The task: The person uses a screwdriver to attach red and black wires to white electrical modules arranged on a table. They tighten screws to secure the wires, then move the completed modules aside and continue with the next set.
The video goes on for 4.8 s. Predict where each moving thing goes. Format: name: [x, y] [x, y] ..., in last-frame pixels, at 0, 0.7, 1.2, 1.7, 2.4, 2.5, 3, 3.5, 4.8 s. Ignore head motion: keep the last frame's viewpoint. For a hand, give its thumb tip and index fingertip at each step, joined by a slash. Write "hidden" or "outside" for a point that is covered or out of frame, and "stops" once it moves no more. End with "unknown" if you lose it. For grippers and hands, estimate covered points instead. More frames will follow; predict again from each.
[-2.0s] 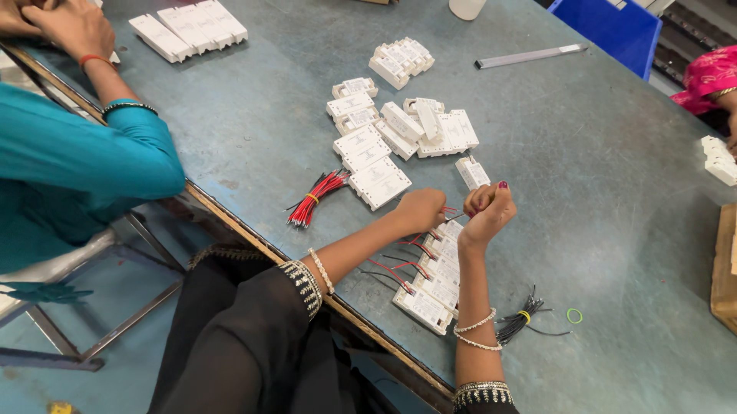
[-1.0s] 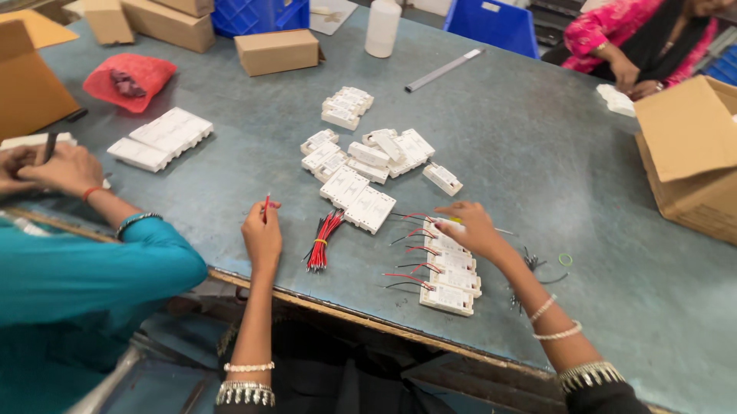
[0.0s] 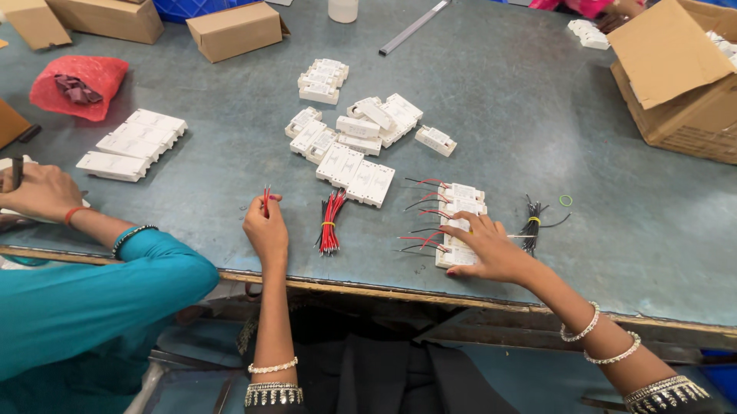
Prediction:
row of white modules with red and black wires: [462, 225] [462, 225] [462, 225] [462, 225] [463, 213] [474, 196] [575, 65] stops
yellow-handled screwdriver: [495, 235] [494, 239] [491, 266] [487, 307] [488, 225] [492, 204] [494, 137] [518, 191] [609, 262]
few loose red wires: [266, 200] [267, 200] [265, 200] [263, 199] [268, 200] [270, 204] [273, 200] [289, 203] [501, 188]
red wire bundle with yellow band: [329, 222] [329, 222] [329, 222] [329, 222] [329, 222] [329, 222] [329, 222] [329, 222] [509, 212]
left hand: [270, 199]/[277, 199] [269, 195]/[276, 197] [268, 196]/[275, 195] [265, 197]/[273, 197] [270, 204]/[274, 204] [273, 205]/[276, 206] [274, 205]/[279, 207] [303, 204]/[295, 212] [488, 197]/[489, 203]
right hand: [448, 276]/[441, 230] [458, 272]/[448, 231] [482, 320]/[462, 309] [458, 294]/[440, 279] [449, 246]/[452, 207] [459, 223]/[466, 191] [464, 142]/[471, 140] [490, 196]/[494, 192] [576, 241]/[584, 244]

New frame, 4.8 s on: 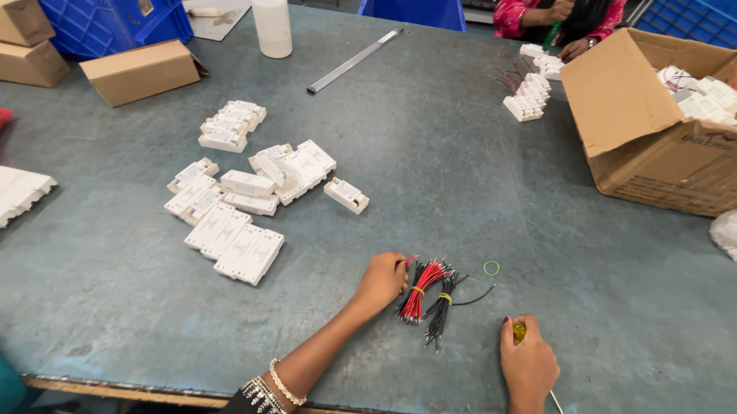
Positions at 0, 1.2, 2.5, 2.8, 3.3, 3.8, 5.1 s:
yellow-handled screwdriver: [534, 362] [483, 362] stops
few loose red wires: [407, 262] hidden [377, 310] stops
red wire bundle with yellow band: [419, 290] [401, 320] stops
block of four white modules: [235, 243] [235, 243] [269, 284] [268, 318] [283, 305] [265, 328] [244, 349]
single white module: [347, 195] [347, 195] [347, 195] [347, 195] [347, 195] [347, 195] [318, 236]
left hand: [403, 265]/[406, 271] [146, 284]/[157, 278] [238, 274]/[229, 263] [229, 341]/[225, 317] [244, 308]/[244, 292] [273, 260]/[281, 259] [261, 249]/[272, 252]
right hand: [508, 322]/[519, 325] [340, 281]/[361, 247] [306, 296]/[322, 259] [319, 321]/[320, 282] [341, 308]/[341, 282] [294, 330]/[303, 307] [336, 221]/[348, 221]

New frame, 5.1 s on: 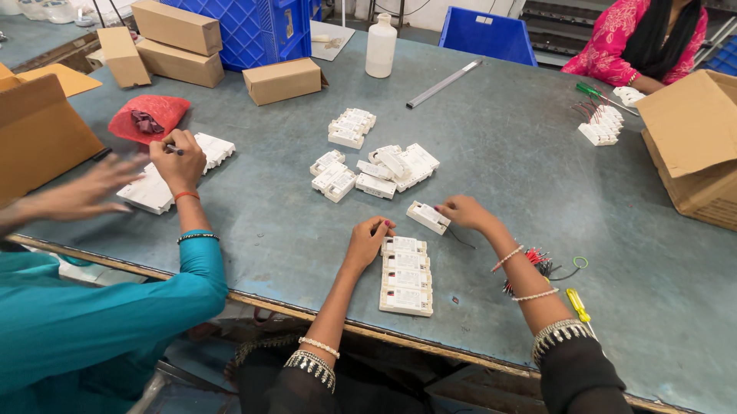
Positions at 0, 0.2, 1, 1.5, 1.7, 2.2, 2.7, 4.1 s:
single white module: [428, 217] [428, 216] [448, 213] [414, 232] stops
single white module: [395, 164] [395, 164] [395, 164] [398, 170] [396, 170] [418, 201] [421, 216] [421, 216]
single black wire: [459, 238] [460, 237] [431, 203] [383, 221] stops
left hand: [386, 223]/[392, 227] [386, 222]/[392, 226] [383, 221]/[387, 220] [374, 222]/[372, 211] [397, 236]/[396, 221] [400, 228]/[388, 211] [394, 220]/[383, 200] [561, 340]/[563, 352]
right hand: [436, 209]/[444, 212] [439, 228]/[441, 215] [450, 224]/[448, 207] [397, 171]/[405, 161] [384, 170]/[394, 155] [418, 212]/[413, 191] [385, 180]/[387, 163] unknown

